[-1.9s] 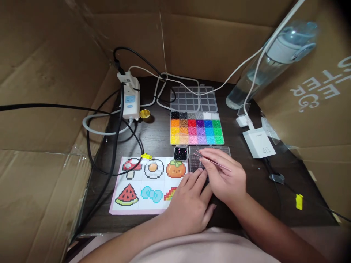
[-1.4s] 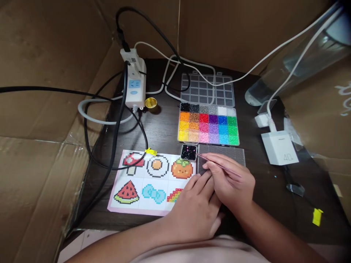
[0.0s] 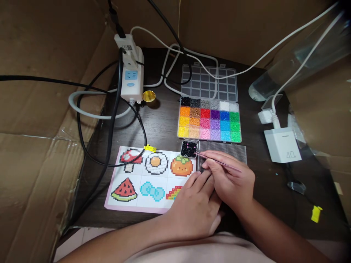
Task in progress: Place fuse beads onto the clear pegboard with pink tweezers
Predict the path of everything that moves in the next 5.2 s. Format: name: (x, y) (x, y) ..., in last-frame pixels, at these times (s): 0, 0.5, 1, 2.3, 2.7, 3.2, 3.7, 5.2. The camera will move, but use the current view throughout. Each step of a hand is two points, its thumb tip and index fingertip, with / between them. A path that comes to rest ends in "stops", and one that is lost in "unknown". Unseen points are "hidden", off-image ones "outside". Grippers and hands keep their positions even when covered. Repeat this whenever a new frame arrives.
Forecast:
pink tweezers: (220, 163) (221, 162) (223, 161) (222, 161) (222, 161) (267, 168) (255, 167) (255, 164)
right hand: (211, 159)/(202, 155) (211, 158)/(204, 154) (213, 157)/(205, 151) (212, 157)/(205, 152) (212, 158)/(206, 152) (253, 163)/(247, 158) (244, 162)/(237, 156) (248, 159)/(240, 156)

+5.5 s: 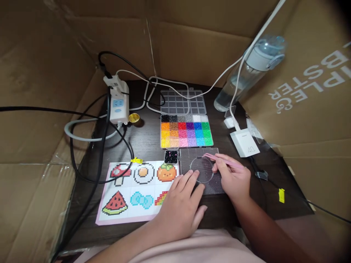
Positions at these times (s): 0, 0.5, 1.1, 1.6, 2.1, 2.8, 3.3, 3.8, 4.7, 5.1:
pink tweezers: (223, 161) (217, 160) (217, 161) (217, 161) (216, 161) (221, 161) (234, 160) (231, 161) (189, 174) (191, 170)
right hand: (217, 158)/(213, 155) (209, 158)/(205, 155) (210, 158)/(205, 156) (209, 159)/(205, 156) (210, 158)/(205, 156) (214, 158)/(212, 155) (238, 154)/(235, 161) (226, 156)/(223, 156) (183, 170)/(174, 167) (183, 167)/(176, 166)

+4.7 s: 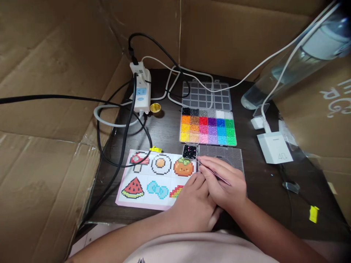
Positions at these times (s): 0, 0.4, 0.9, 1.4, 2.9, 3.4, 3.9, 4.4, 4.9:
pink tweezers: (213, 171) (213, 167) (215, 166) (214, 166) (213, 166) (214, 165) (239, 169) stops
right hand: (204, 165)/(197, 162) (204, 163)/(197, 161) (207, 162)/(200, 160) (206, 162)/(199, 158) (205, 162)/(198, 158) (206, 161)/(198, 158) (227, 166)/(224, 160) (232, 165)/(229, 159) (231, 166)/(229, 160)

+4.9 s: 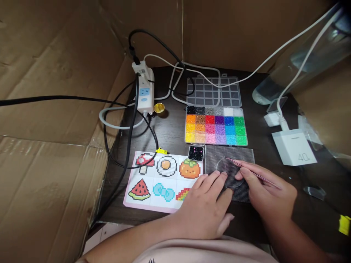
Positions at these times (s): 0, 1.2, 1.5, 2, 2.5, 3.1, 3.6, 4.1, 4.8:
pink tweezers: (254, 173) (252, 170) (252, 170) (252, 170) (252, 170) (231, 170) (220, 168) stops
right hand: (242, 168)/(239, 161) (241, 166)/(234, 161) (241, 165)/(234, 160) (240, 164)/(233, 158) (241, 165)/(235, 159) (222, 167)/(213, 163) (212, 165)/(203, 164) stops

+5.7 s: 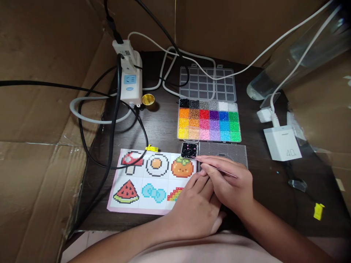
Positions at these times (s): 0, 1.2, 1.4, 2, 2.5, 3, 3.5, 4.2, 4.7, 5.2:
pink tweezers: (216, 168) (216, 169) (217, 169) (228, 174) (248, 173) (246, 170) stops
right hand: (206, 163)/(198, 162) (206, 164)/(198, 165) (206, 164)/(198, 165) (218, 171)/(211, 168) (237, 169)/(233, 164) (236, 166)/(231, 158) stops

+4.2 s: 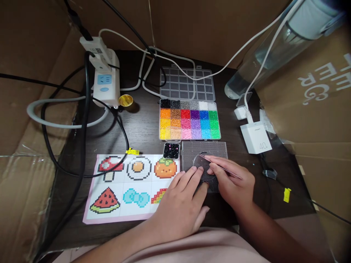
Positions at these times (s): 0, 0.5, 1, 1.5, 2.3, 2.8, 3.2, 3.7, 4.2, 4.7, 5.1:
pink tweezers: (222, 167) (222, 167) (223, 166) (222, 166) (225, 166) (227, 166) (231, 165) (232, 166) (232, 167) (231, 166) (209, 174)
right hand: (213, 163)/(207, 157) (214, 164)/(208, 157) (214, 164)/(209, 156) (213, 164)/(209, 157) (215, 163)/(211, 155) (217, 161)/(211, 156) (221, 160)/(218, 156) (223, 160)/(221, 159) (222, 162)/(220, 159) (223, 163)/(220, 158) (197, 172)/(189, 167)

